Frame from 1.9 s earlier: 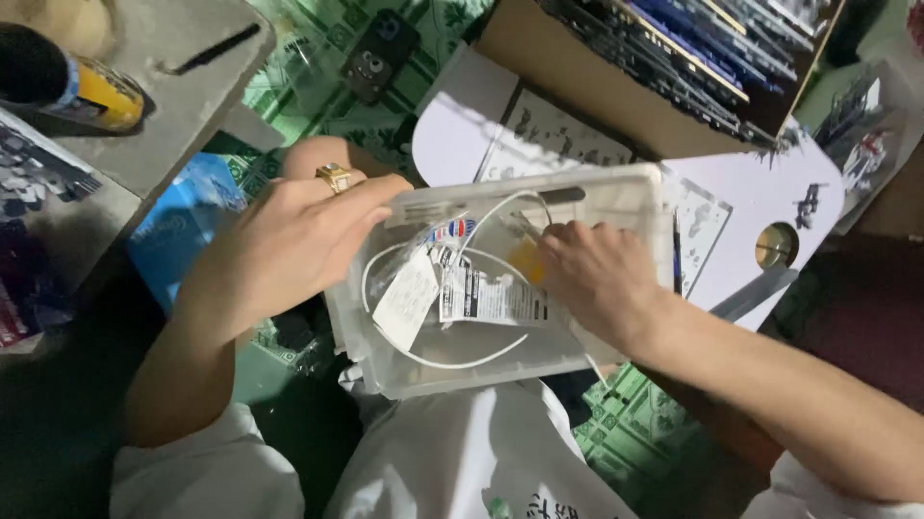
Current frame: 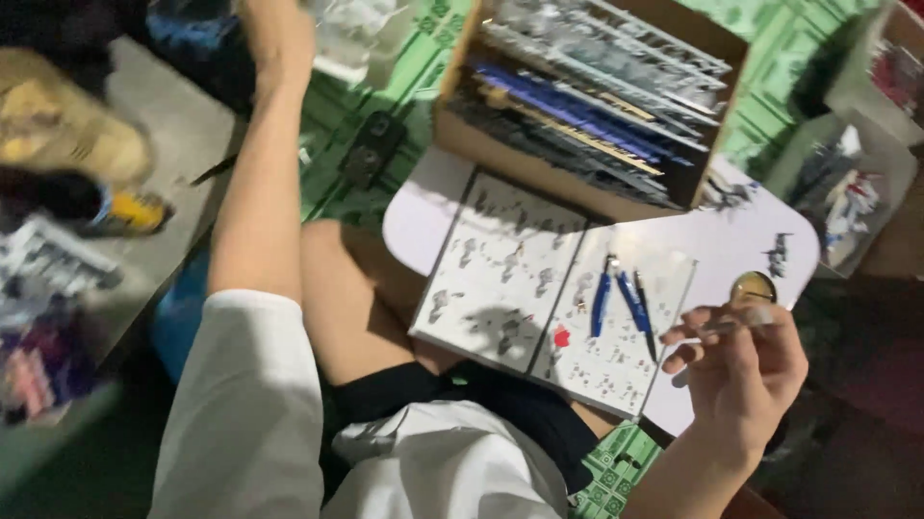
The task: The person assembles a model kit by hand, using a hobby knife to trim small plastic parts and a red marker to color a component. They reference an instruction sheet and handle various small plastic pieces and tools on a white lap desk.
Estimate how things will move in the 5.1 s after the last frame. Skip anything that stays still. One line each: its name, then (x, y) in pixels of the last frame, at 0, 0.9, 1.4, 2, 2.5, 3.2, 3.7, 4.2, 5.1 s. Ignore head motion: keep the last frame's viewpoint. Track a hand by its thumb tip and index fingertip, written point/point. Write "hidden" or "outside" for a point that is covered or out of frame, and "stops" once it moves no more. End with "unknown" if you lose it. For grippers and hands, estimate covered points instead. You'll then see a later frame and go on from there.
clear plastic storage box: (354, 36) (340, 46) (367, 120) stops
black hobby knife: (645, 320) (645, 320) (677, 296) (591, 366) (585, 355) (627, 366) (645, 362) (649, 364) (628, 346)
small clear blade tube: (729, 321) (655, 301) (683, 302) (608, 369) (599, 368) (627, 377) (651, 374) (654, 373) (617, 370)
small translucent tube cap: (759, 314) (658, 300) (640, 327) (615, 367) (603, 367) (633, 375) (659, 373) (662, 371) (620, 367)
left hand: (243, 11)/outside (287, 69)/(287, 48) (417, 286)/(416, 252) (597, 360)/(606, 358) (594, 353)/(594, 348) (630, 366)/(619, 351) (664, 367)/(666, 358) (649, 343)/(650, 340) (570, 335)/(571, 332)
right hand: (737, 332)/(730, 317) (649, 305)/(659, 300) (673, 297)/(674, 292) (593, 365)/(575, 367) (584, 357)/(569, 358) (617, 366)/(606, 367) (636, 365)/(621, 369) (639, 364)/(621, 372) (615, 369)/(610, 342)

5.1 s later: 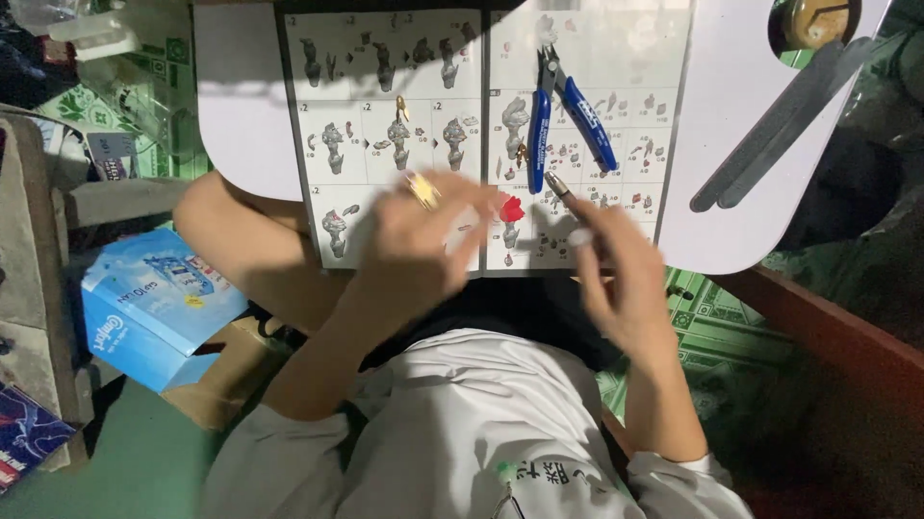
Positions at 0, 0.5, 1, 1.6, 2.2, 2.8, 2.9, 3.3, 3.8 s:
black hobby knife: (575, 209) (555, 210) stops
small clear blade tube: (582, 239) (554, 248) (523, 259) (512, 249) (561, 234) (544, 254) (545, 255) (561, 263) (573, 267)
small translucent tube cap: (579, 238) (541, 249) (498, 261) (488, 241) (450, 161) (440, 162) stops
left hand: (486, 224)/(488, 218) (502, 280)/(484, 266) (511, 273)/(494, 251) (491, 230)/(486, 241) (453, 168)/(448, 153) (512, 254)/(519, 231) (509, 258)/(516, 234) (520, 280)/(523, 251) (523, 275)/(524, 260)
right hand: (579, 238)/(563, 205) (503, 285)/(479, 265) (520, 269)/(508, 249) (521, 257)/(506, 244) (556, 238)/(552, 217) (521, 258)/(529, 237) (525, 262)/(532, 242) (541, 266)/(549, 248) (549, 267)/(559, 251)

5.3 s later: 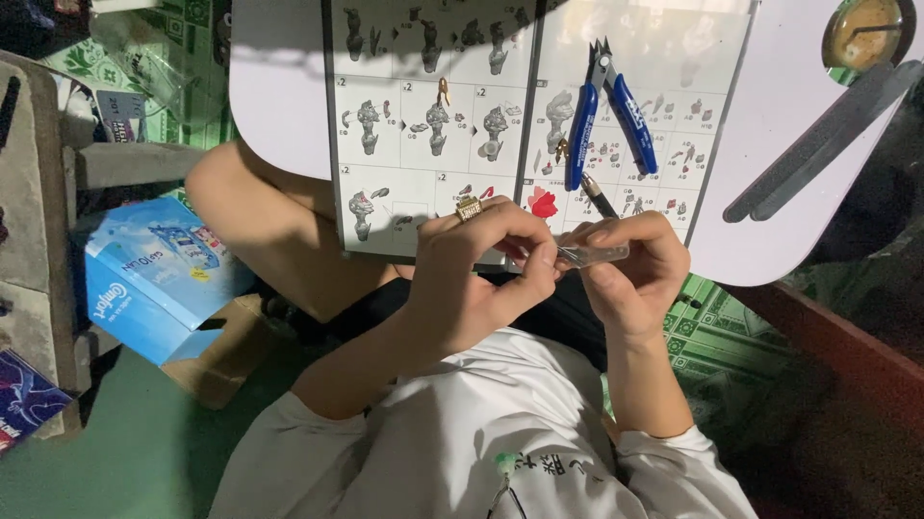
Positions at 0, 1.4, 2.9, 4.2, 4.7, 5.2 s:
small clear blade tube: (595, 255) (598, 255) (594, 246) (605, 239) (680, 223) (666, 221)
left hand: (551, 252)/(550, 256) (567, 250)/(578, 240) (554, 256)/(585, 248) (579, 240)/(593, 231) (662, 209)/(660, 219) (652, 176)/(614, 192)
right hand: (586, 268)/(592, 245) (584, 261)/(586, 236) (574, 253)/(582, 228) (596, 245)/(596, 227) (666, 233)/(670, 212) (657, 232)/(664, 206)

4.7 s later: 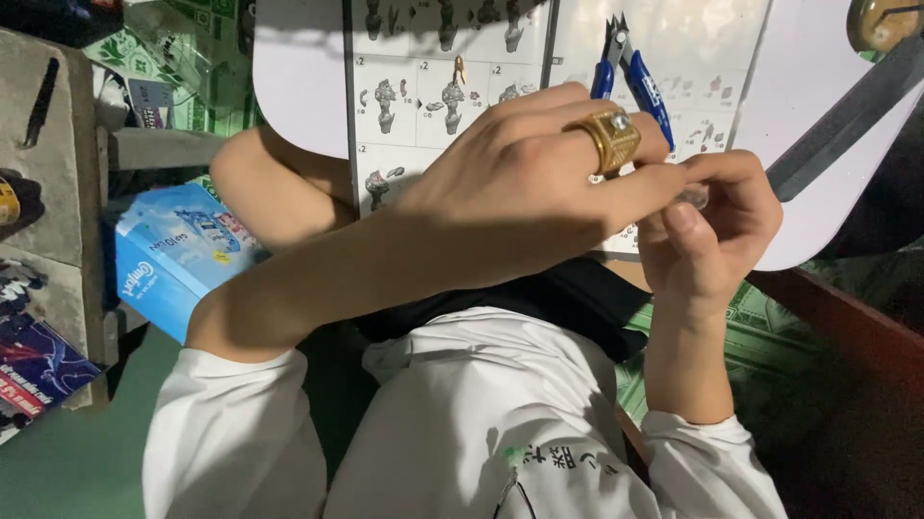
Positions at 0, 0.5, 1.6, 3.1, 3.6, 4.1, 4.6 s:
small clear blade tube: (690, 196) (677, 194) (659, 187) (611, 227) (605, 228) (577, 230) (565, 219)
left hand: (668, 171)/(666, 181) (657, 136)/(621, 157) (623, 160)/(622, 176) (547, 227)/(537, 204) (534, 252)/(539, 253) (536, 223)/(565, 211) (546, 217)/(555, 194)
right hand: (676, 205)/(680, 186) (667, 205)/(675, 181) (648, 193)/(665, 174) (604, 231)/(609, 213) (599, 234)/(599, 216) (585, 238)/(582, 224) (574, 223)/(573, 210)

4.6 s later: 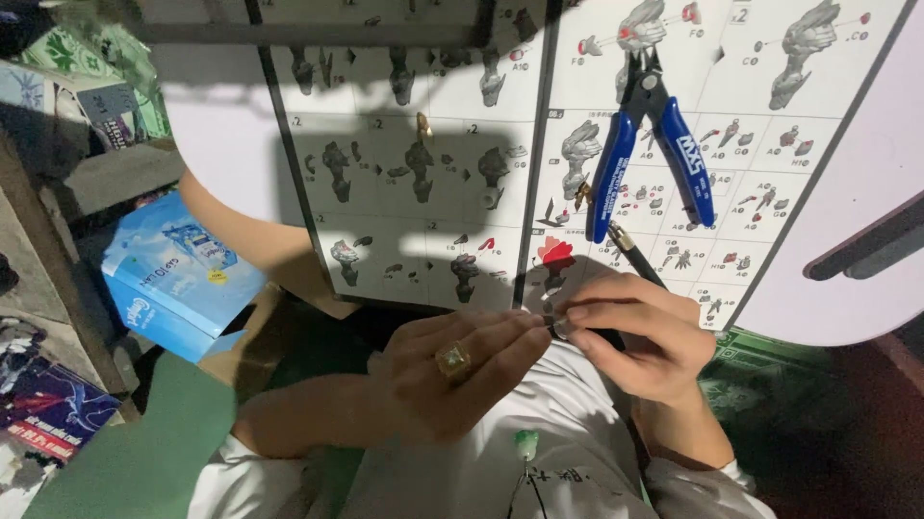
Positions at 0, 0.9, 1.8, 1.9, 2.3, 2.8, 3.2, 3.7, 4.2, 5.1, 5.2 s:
small clear blade tube: (563, 326) (581, 336) (591, 316) (590, 314) (599, 316) (576, 339) (556, 350) (559, 360) (559, 358) (570, 443) (557, 440)
small translucent tube cap: hidden hidden hidden hidden hidden hidden hidden hidden (515, 377) (550, 439) (540, 435)
left hand: (532, 359)/(543, 335) (555, 251)/(507, 249) (514, 185)/(497, 183) (549, 182)/(515, 185) (546, 231)/(543, 249) (536, 357)/(529, 358) (517, 369)/(523, 371) (477, 335)/(478, 304) (513, 381)/(520, 371) (557, 462)/(555, 468) (549, 455)/(555, 460)
right hand: (574, 332)/(574, 316) (584, 339)/(587, 319) (594, 322)/(600, 303) (594, 319)/(599, 301) (597, 323)/(601, 301) (571, 347)/(576, 326) (547, 357)/(547, 337) (538, 368)/(535, 347) (551, 369)/(563, 349) (566, 431)/(578, 412) (560, 424)/(570, 407)

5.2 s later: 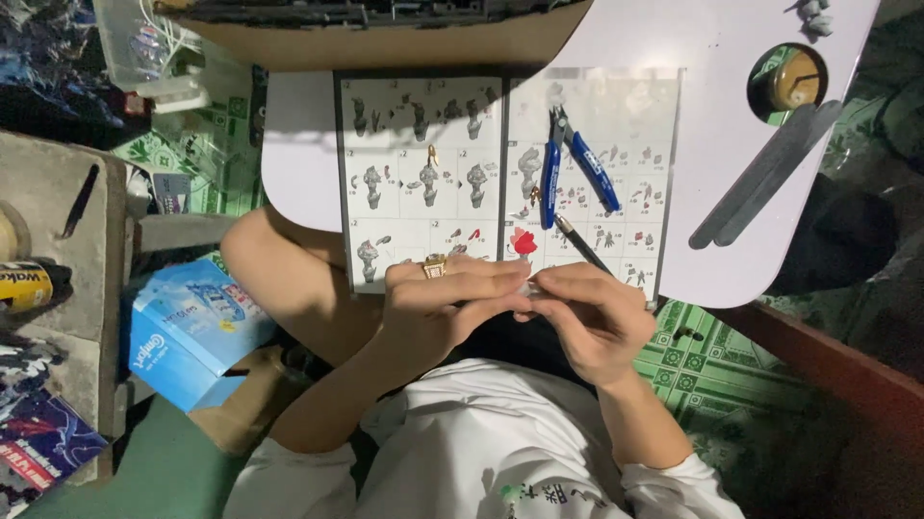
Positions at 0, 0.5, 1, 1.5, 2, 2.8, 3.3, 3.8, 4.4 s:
black hobby knife: (583, 248) (583, 248) (583, 248) (583, 248) (577, 250) (598, 244) (582, 303) (586, 291) (619, 283)
small clear blade tube: (534, 293) (525, 286) (243, 227) hidden hidden hidden hidden hidden hidden
left hand: (530, 296)/(533, 283) (521, 304)/(525, 290) (275, 231)/(263, 212) (118, 52)/(99, 49) (480, 230)/(485, 222) (524, 303)/(519, 296) (515, 294)/(521, 282) (504, 295)/(520, 283) (505, 303)/(502, 276)
right hand: (536, 295)/(541, 279) (523, 292)/(534, 277) (530, 262)/(529, 226) (576, 243)/(570, 227) (567, 237)/(559, 223) (600, 241)/(596, 229) (576, 302)/(571, 291) (557, 304)/(548, 283) (545, 301)/(540, 300)

